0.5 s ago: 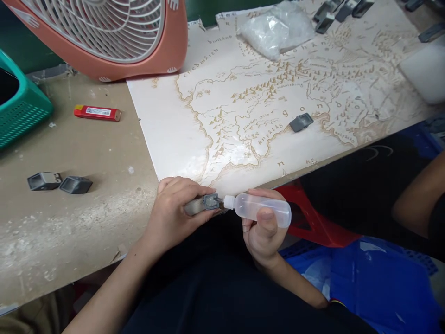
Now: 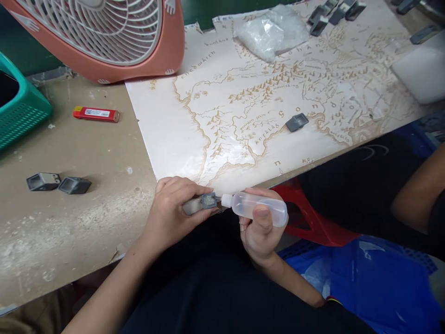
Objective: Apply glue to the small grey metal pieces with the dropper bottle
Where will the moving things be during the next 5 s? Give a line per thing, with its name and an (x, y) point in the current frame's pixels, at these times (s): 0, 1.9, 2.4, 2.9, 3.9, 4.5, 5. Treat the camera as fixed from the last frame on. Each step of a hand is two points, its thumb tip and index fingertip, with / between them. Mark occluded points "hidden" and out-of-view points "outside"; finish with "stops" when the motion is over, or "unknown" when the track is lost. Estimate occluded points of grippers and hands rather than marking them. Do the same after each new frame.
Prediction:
translucent plastic dropper bottle: (257, 208) (271, 209) (293, 226) (329, 253) (299, 221) (268, 209) (269, 208)
small grey metal piece: (201, 203) (210, 207) (165, 186) (143, 180) (99, 167) stops
small grey metal piece: (297, 122) (297, 122) (297, 122) (297, 122) (209, 188) (209, 203) (210, 203)
left hand: (216, 204)/(211, 193) (209, 203)/(214, 200) (171, 182)/(167, 178) (180, 147)/(171, 127) (208, 197)/(218, 177) (216, 203)/(218, 193) (217, 204)/(218, 194)

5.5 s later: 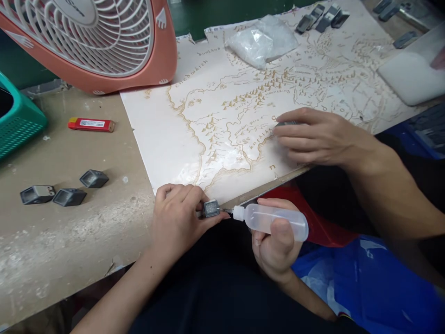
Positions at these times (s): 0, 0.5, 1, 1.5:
translucent plastic dropper bottle: (263, 214) (262, 213) (271, 212) (272, 212)

